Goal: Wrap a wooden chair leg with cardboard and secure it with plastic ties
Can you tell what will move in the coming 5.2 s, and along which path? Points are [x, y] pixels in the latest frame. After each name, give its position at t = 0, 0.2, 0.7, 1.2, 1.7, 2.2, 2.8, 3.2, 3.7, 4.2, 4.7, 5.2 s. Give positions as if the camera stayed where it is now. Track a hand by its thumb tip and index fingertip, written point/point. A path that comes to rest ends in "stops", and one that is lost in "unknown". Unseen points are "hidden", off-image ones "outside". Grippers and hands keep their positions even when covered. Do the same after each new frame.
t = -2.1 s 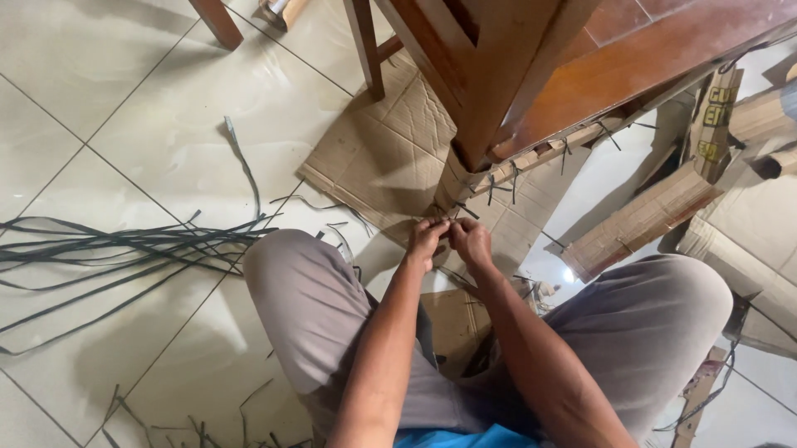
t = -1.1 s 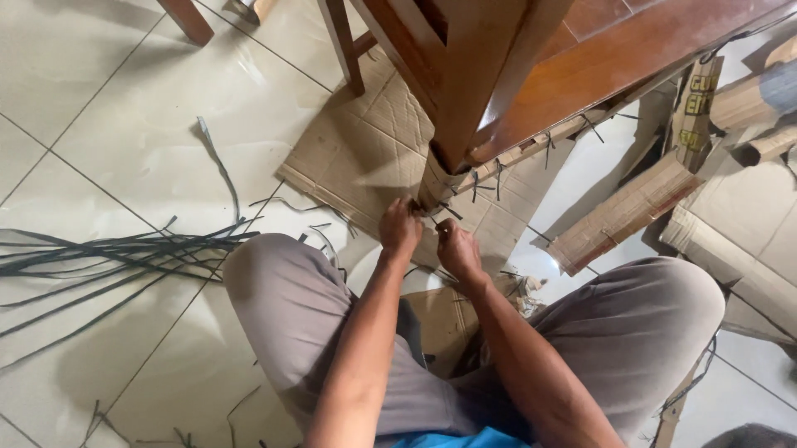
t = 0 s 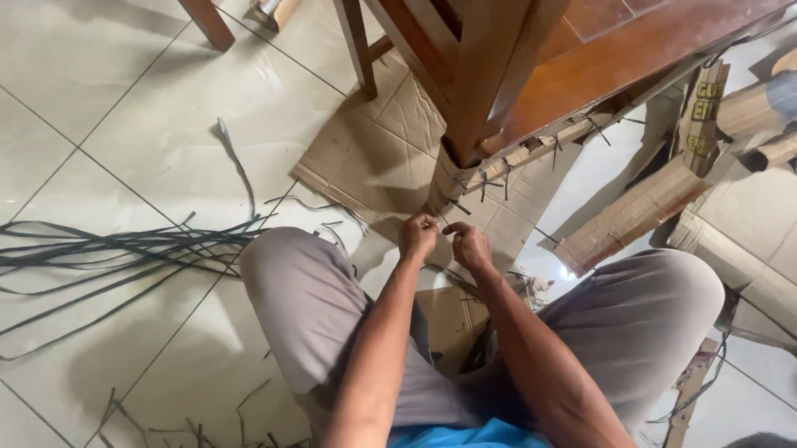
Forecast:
black plastic tie: [440, 223] [437, 227] [440, 227] [439, 228] [435, 225] [430, 219] [436, 217] [437, 218] [434, 214] [435, 216] [434, 211] [434, 207]
left hand: [438, 227]/[438, 225] [441, 227]/[440, 226] [438, 229]/[441, 227] [434, 229]/[435, 223] [433, 229]/[434, 223] [432, 219]/[427, 218] [435, 214]/[433, 217] [435, 216]/[436, 220] [431, 215]/[428, 223] [434, 221]/[432, 216] [429, 215]/[431, 214] [422, 200]/[420, 195]
right hand: [459, 235]/[443, 232] [443, 241]/[436, 236] [444, 222]/[443, 219] [447, 222]/[444, 221] [441, 223]/[436, 217] [439, 223]/[437, 221] [439, 223]/[440, 220] [444, 222]/[443, 218] [440, 224]/[437, 222] stops

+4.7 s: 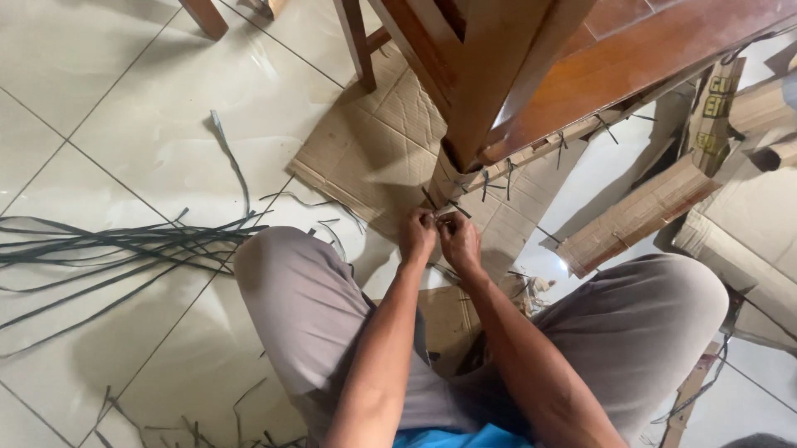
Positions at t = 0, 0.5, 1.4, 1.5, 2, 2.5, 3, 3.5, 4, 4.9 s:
wooden chair: [513, 60] [513, 60] [513, 60] [513, 60] [505, 9] outside outside outside outside [546, 3]
left hand: [429, 217]/[431, 216] [422, 201]/[421, 196] [427, 151]/[434, 147] [429, 138]/[435, 138] [409, 78]/[408, 64] outside outside outside [380, 3]/outside [411, 89]/[385, 80]
right hand: [440, 226]/[440, 221] [445, 227]/[441, 227] [505, 191]/[502, 179] [531, 180]/[532, 161] [458, 86]/[497, 63] [476, 80]/[507, 47] [477, 95]/[504, 67] [545, 94]/[549, 97] [685, 55]/[668, 57] [708, 65]/[734, 44]

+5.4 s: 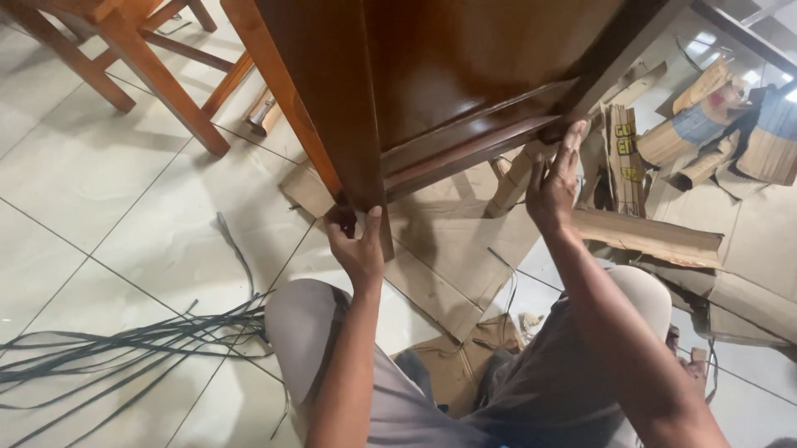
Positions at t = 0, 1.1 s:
left hand: [381, 206]/[350, 206] [423, 227]/[427, 219]
right hand: [540, 154]/[579, 122] [567, 118]/[577, 70]

